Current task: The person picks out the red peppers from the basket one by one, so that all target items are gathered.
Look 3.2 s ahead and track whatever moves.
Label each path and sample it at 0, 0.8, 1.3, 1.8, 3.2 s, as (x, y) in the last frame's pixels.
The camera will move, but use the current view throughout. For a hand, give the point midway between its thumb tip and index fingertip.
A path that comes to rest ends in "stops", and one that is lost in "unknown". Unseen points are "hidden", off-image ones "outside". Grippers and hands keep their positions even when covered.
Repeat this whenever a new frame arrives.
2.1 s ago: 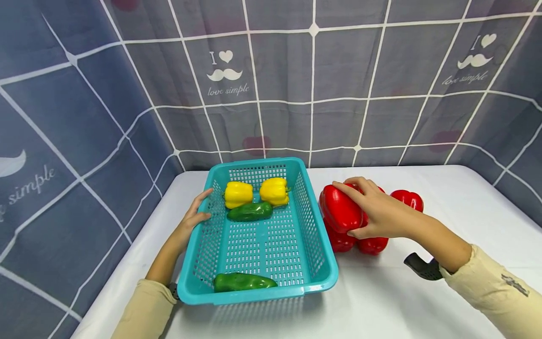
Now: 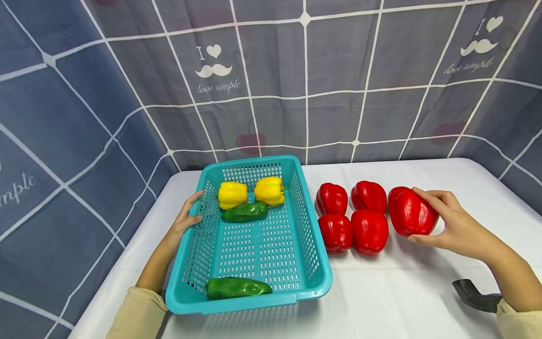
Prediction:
red bell pepper: (413, 213) (414, 231) (413, 238) stops
right hand: (414, 215) (414, 233) (413, 240) stops

